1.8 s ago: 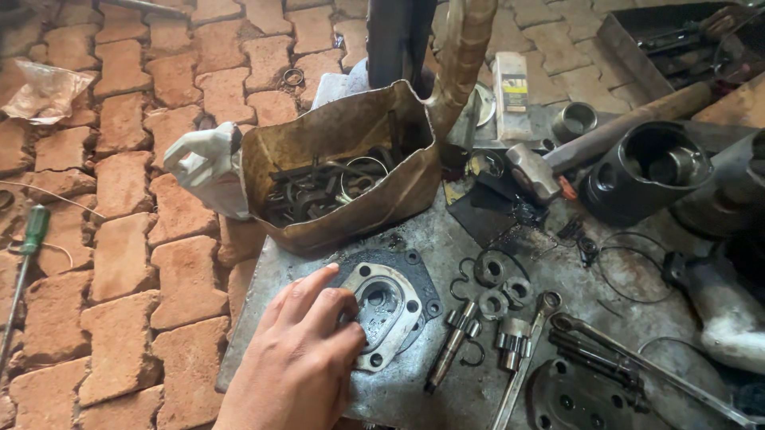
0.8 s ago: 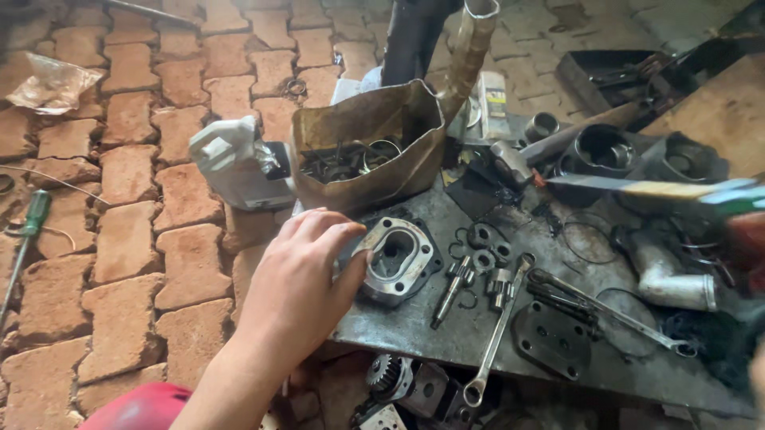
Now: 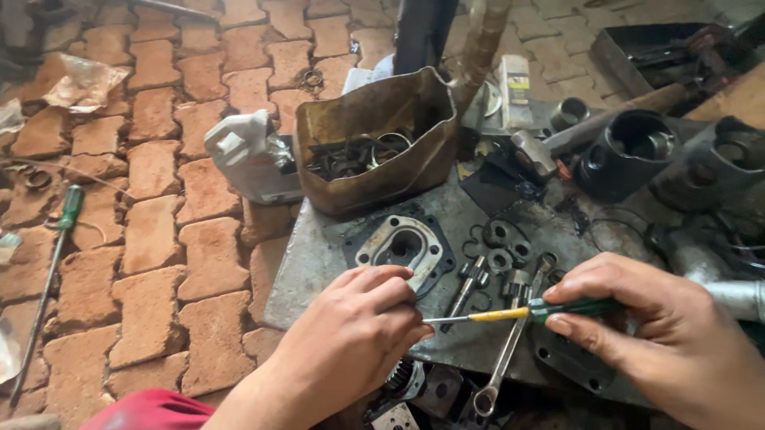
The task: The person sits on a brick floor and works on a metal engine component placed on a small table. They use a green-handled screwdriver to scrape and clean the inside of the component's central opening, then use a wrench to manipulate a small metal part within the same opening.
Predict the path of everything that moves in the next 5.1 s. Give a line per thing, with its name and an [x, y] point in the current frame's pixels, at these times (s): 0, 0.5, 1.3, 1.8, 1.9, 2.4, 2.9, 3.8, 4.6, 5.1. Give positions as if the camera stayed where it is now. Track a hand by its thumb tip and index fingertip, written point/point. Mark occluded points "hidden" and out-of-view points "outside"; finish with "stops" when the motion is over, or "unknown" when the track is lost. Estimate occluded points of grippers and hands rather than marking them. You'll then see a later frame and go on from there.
green-handled screwdriver with yellow sleeve: [532, 312] [569, 257] [522, 262] [505, 269] [492, 281] [432, 308] [498, 279] hidden [508, 258] [513, 258]
left hand: [428, 337]/[411, 325] [396, 293]/[367, 249] [416, 301]/[368, 218] [416, 301]/[371, 221] [415, 301]/[370, 221] [410, 300]/[381, 223] [412, 301]/[376, 227] [412, 300]/[375, 237] [423, 294]/[376, 220] [423, 294]/[376, 221]
right hand: [562, 333]/[557, 305] [612, 273]/[611, 253] [542, 275]/[556, 261] [514, 291]/[520, 269] [497, 305]/[503, 287] [419, 339]/[436, 344] [496, 285]/[509, 280] [428, 316]/[447, 322] [535, 224]/[559, 256] [502, 238]/[515, 242]

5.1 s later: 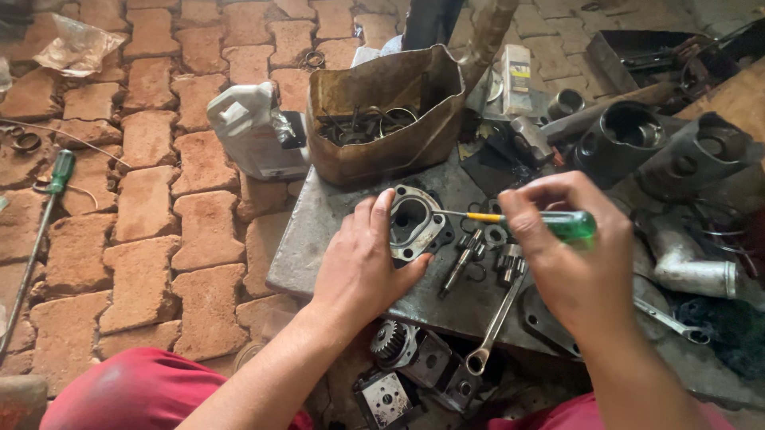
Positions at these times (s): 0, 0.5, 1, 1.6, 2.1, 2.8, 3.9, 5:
green-handled screwdriver with yellow sleeve: [514, 220] [509, 229] [481, 244] [499, 229] [450, 266] [471, 260] [424, 276] [538, 237]
left hand: [424, 259]/[384, 188] [425, 261]/[387, 186] [425, 259]/[387, 191] [422, 261]/[387, 200] [417, 258]/[388, 206] [422, 256]/[388, 207] [414, 246]/[385, 211] [409, 271]/[391, 204]
right hand: [506, 201]/[517, 206] [499, 199]/[471, 221] [461, 206]/[456, 230] [484, 203]/[468, 225] [437, 233]/[438, 249] [450, 235]/[443, 238] [415, 250]/[419, 255] [528, 214]/[510, 220]

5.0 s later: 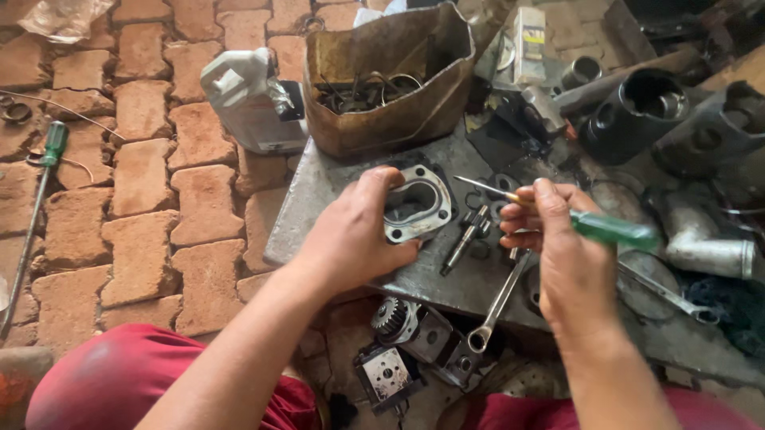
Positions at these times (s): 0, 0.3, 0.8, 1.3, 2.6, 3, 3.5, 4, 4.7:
green-handled screwdriver with yellow sleeve: [550, 211] [551, 212] [553, 220] [551, 224] [434, 279] [522, 242] [563, 210] [548, 226] [532, 236]
left hand: [413, 246]/[394, 176] [429, 222]/[418, 194] [429, 218]/[419, 217] [422, 221]/[415, 218] [415, 234]/[409, 220] [420, 228]/[409, 221] [422, 226]/[412, 221] [422, 227]/[412, 221] [428, 226]/[412, 219]
right hand: [540, 187]/[520, 194] [531, 203]/[526, 199] [532, 209]/[518, 207] [535, 214]/[517, 212] [435, 254]/[435, 234] [489, 225]/[483, 216] [543, 196]/[524, 200] [535, 212]/[516, 214] [528, 225]/[507, 223]

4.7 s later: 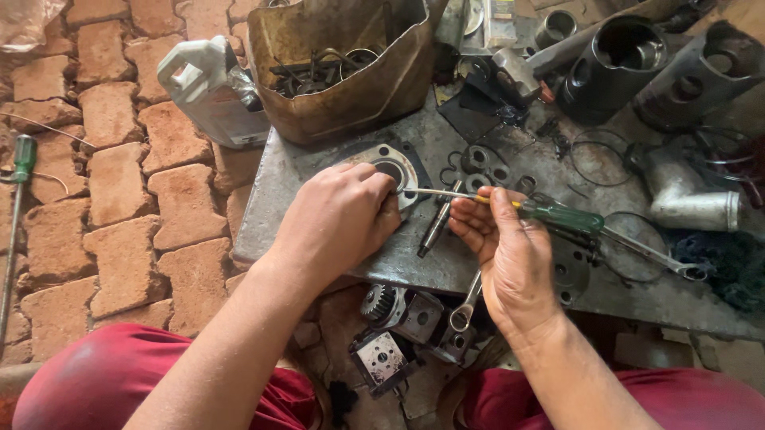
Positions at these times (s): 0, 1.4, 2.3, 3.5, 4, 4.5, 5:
silver metal pump housing with oval opening: [381, 182] [376, 178] [379, 194] [388, 203] [383, 200] [376, 203] [373, 200]
green-handled screwdriver with yellow sleeve: [507, 204] [497, 220] [516, 265] [539, 223] [514, 226] [506, 229] [498, 221]
left hand: [397, 205]/[380, 199] [410, 207]/[390, 184] [401, 238]/[395, 202] [394, 250]/[380, 150] [386, 250]/[381, 144] [373, 255]/[380, 142] [387, 258]/[349, 137]
right hand: [502, 193]/[481, 193] [477, 209]/[464, 204] [477, 249]/[467, 240] [502, 203]/[493, 206] [479, 228]/[479, 209] [471, 235]/[487, 227] [473, 217]/[478, 215]

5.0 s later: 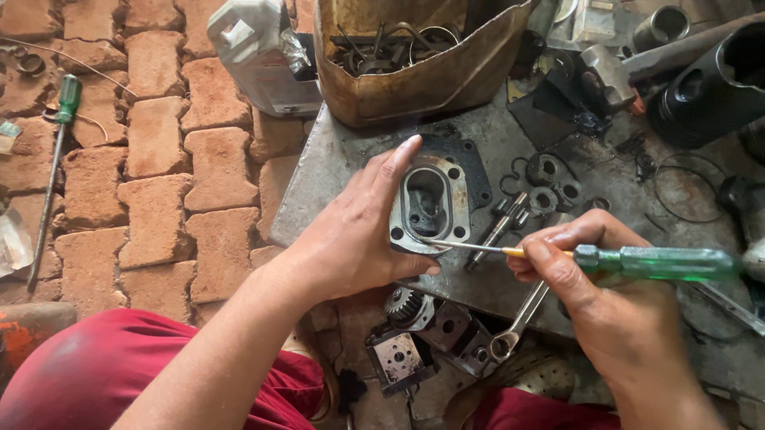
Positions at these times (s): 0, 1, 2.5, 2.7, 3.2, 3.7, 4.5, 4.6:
silver metal pump housing with oval opening: [428, 207] [425, 207] [425, 221] [423, 227] stops
green-handled screwdriver with yellow sleeve: [574, 256] [555, 277] [542, 254] [532, 237] [472, 346] [536, 238] [534, 239] [536, 273]
left hand: [432, 272]/[413, 132] [424, 269]/[425, 146] [413, 272]/[420, 164] [403, 274]/[421, 169] [394, 266]/[422, 170] [403, 269]/[422, 170] stops
right hand: [542, 246]/[548, 245] [515, 253]/[523, 261] [495, 243]/[503, 254] [500, 220]/[510, 237] [439, 305]/[460, 310] [500, 219]/[509, 234] [506, 222]/[513, 235] [487, 253]/[493, 266]

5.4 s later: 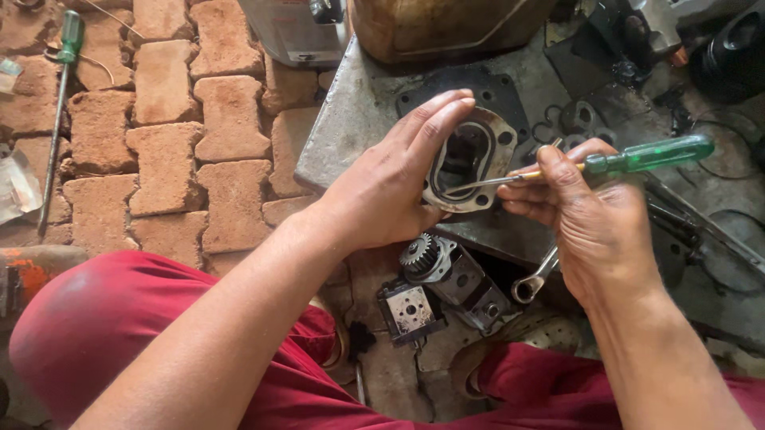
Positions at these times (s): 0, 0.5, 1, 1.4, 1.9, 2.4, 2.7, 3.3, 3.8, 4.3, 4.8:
silver metal pump housing with oval opening: [467, 160] [470, 168] [495, 159] [505, 165] stops
green-handled screwdriver with yellow sleeve: [577, 167] [582, 188] [564, 193] [645, 205] [571, 266] [585, 264] [581, 257] [587, 247] [598, 250] [597, 265] [572, 290]
left hand: [434, 210]/[469, 98] [444, 208]/[430, 114] [450, 212]/[457, 127] [503, 235]/[468, 125] [503, 233]/[482, 118] [487, 233]/[488, 114] [496, 242]/[485, 114] [493, 234]/[485, 116] [493, 230]/[483, 117] [502, 229]/[480, 119] [503, 220]/[477, 120]
right hand: [550, 152]/[559, 168] [550, 168]/[556, 182] [555, 168]/[554, 185] [614, 190]/[599, 185] [571, 266]/[561, 251] [546, 257]/[540, 222] [535, 256]/[521, 205] [532, 244]/[520, 191] [535, 247]/[519, 198] [529, 250]/[521, 205] [516, 257]/[513, 215]

